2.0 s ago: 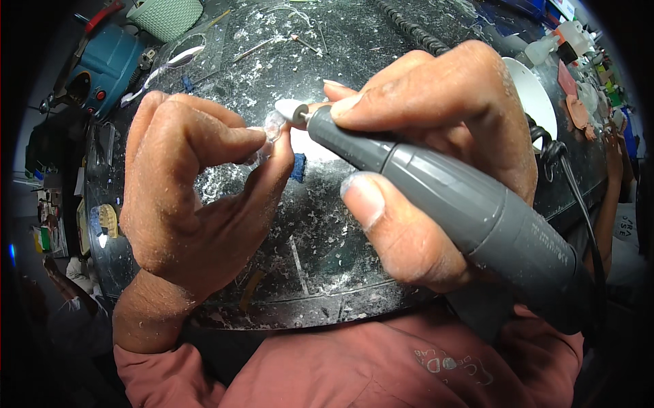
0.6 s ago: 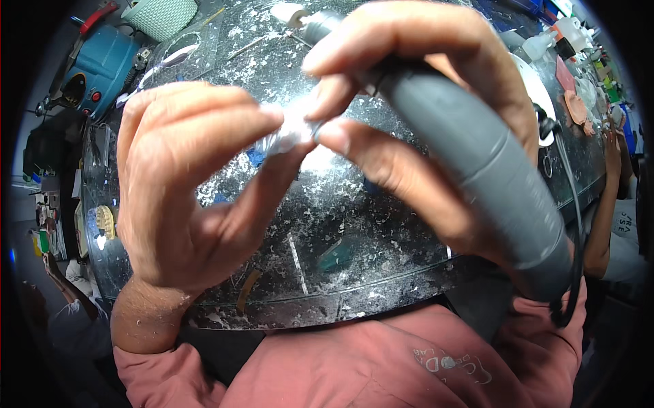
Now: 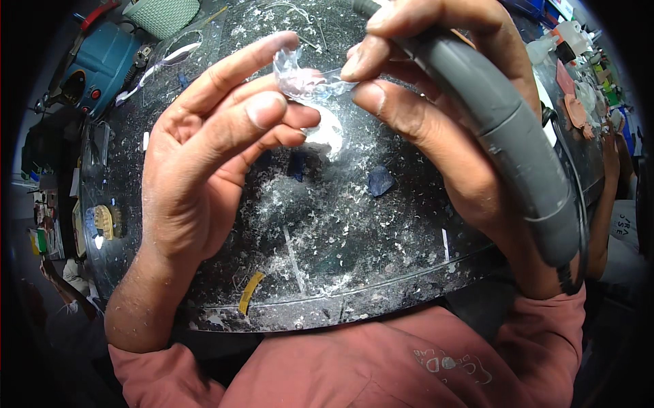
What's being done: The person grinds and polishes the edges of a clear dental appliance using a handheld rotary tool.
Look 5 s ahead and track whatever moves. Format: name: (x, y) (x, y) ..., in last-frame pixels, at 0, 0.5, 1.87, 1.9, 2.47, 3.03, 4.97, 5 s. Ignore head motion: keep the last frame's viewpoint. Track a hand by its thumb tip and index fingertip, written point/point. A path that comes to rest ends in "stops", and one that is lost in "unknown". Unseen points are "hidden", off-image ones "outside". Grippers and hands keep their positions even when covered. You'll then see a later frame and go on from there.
clear dental appliance: (310, 88) (285, 86) (280, 70) (281, 70) (258, 80) (251, 88) (264, 99) (269, 97)
gray handheld rotary tool: (501, 122) (497, 124) (470, 179) (469, 185) (457, 218) (447, 220) (428, 243) (434, 249)
left hand: (261, 102)/(271, 49) (262, 114)/(248, 49) (248, 139)/(246, 91) (251, 138)/(248, 89) (270, 150)/(248, 98) (258, 145)/(235, 100) (275, 151)/(241, 105) (277, 153)/(242, 105)
right hand: (394, 110)/(366, 40) (398, 107)/(379, 18) (372, 205)/(366, 99) (373, 195)/(368, 90) (381, 225)/(407, 104) (370, 221)/(394, 139) (344, 254)/(337, 135) (348, 253)/(342, 133)

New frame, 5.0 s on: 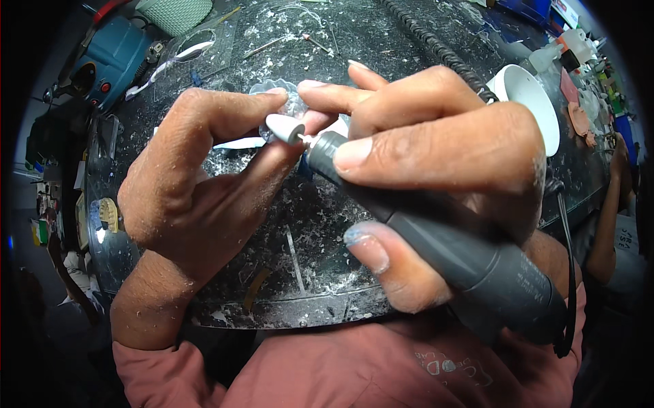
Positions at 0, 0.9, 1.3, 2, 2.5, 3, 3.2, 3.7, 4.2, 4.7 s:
clear dental appliance: (282, 99) (283, 104) (289, 120) (269, 115) (283, 109) (257, 94) (264, 92) (284, 73) (263, 95) (256, 105)
gray handheld rotary tool: (437, 237) (449, 231) (474, 212) (447, 216) (464, 242) (419, 200) (419, 195) (447, 197) (443, 197) (440, 187)
left hand: (288, 152)/(257, 105) (285, 149)/(256, 112) (281, 148)/(269, 120) (273, 152)/(257, 114) (285, 158)/(259, 113) (272, 150)/(254, 102) (260, 148)/(251, 104) (261, 137)/(261, 87) (270, 148)/(255, 99) (290, 139)/(276, 94)
right hand: (357, 244)/(358, 131) (371, 246)/(416, 101) (380, 238)/(420, 102) (367, 311)/(361, 275) (390, 242)/(401, 148) (382, 244)/(372, 168) (376, 212)/(359, 129) (353, 90)/(339, 28) (351, 84)/(342, 22) (377, 295)/(365, 232)

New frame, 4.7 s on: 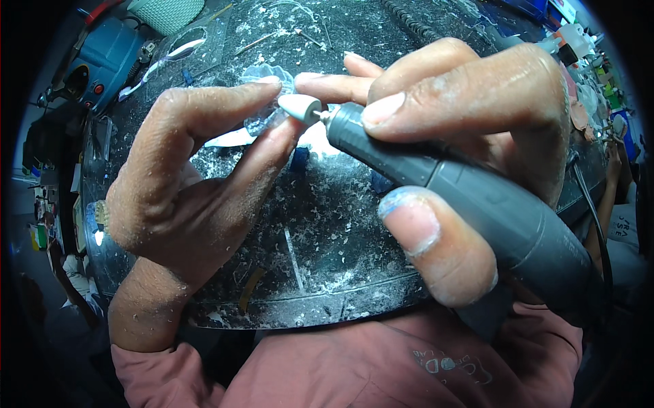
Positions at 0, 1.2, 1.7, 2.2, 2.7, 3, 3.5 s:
clear dental appliance: (268, 94) (289, 93) (281, 90) (286, 86) (286, 94) (307, 102) (337, 95)
gray handheld rotary tool: (475, 199) (490, 243) (466, 237) (454, 255) (449, 246) (524, 147) (463, 181)
left hand: (303, 132)/(292, 82) (298, 149)/(268, 98) (296, 150)/(265, 94) (304, 151)/(266, 96) (314, 155)/(266, 93) (303, 140)/(289, 90) (301, 105)/(320, 69)
right hand: (396, 306)/(403, 251) (374, 219)/(372, 85) (388, 296)/(402, 204) (372, 255)/(378, 151) (367, 267)/(346, 185) (385, 118)/(385, 46) (370, 142)/(384, 93)

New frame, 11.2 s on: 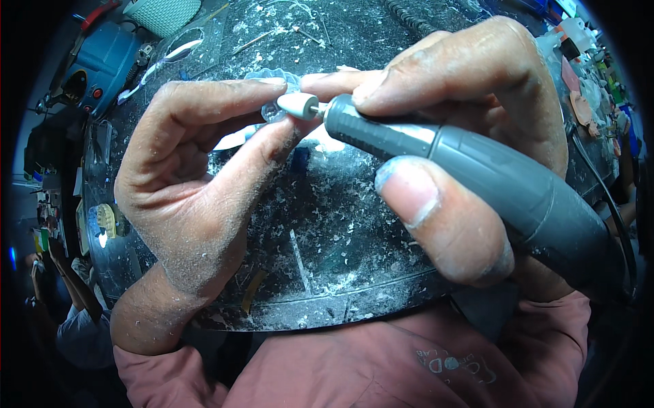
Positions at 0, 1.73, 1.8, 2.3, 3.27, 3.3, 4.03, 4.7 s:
clear dental appliance: (274, 94) (327, 92) (319, 85) (294, 56) (309, 60) (307, 61) (287, 60) (284, 72)
gray handheld rotary tool: (482, 175) (502, 138) (517, 128) (500, 120) (495, 121) (496, 119) (516, 134) (495, 186)
left hand: (275, 135)/(261, 98) (272, 131)/(268, 93) (266, 131)/(260, 91) (262, 131)/(269, 101) (270, 138)/(278, 115) (270, 137)/(278, 115) (255, 131)/(247, 97) (273, 131)/(254, 114)
right hand: (395, 212)/(389, 91) (398, 117)/outside (388, 87)/outside (379, 98)/(343, 74) (400, 101)/(353, 83) (407, 96)/(359, 77) (405, 100)/(359, 61) (413, 170)/(400, 51)

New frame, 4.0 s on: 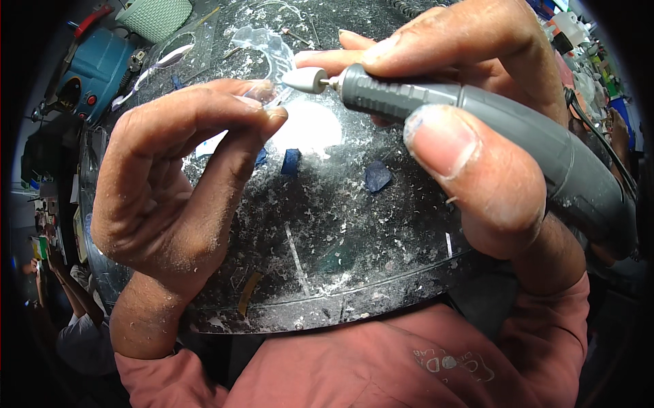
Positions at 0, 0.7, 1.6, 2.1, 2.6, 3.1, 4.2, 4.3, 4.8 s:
clear dental appliance: (272, 63) (269, 75) (299, 95) (298, 88) (321, 107) (313, 117) (271, 106) (274, 115) (326, 165)
gray handheld rotary tool: (501, 124) (476, 177) (473, 136) (488, 109) (475, 82) (509, 84) (446, 240) (445, 215) (490, 164)
left hand: (244, 134)/(233, 101) (261, 133)/(241, 117) (252, 113)/(248, 103) (270, 120)/(266, 112) (276, 143)/(285, 77) (273, 144)/(268, 105) (259, 162)/(245, 97) (267, 160)/(253, 89) (289, 155)/(297, 116)
right hand: (387, 97)/(340, 60) (393, 165)/(376, 48) (372, 78)/outside (399, 66)/outside (365, 89)/(334, 45) outside (362, 186)/(333, 81) (364, 190)/(336, 86) (392, 135)/(359, 17)

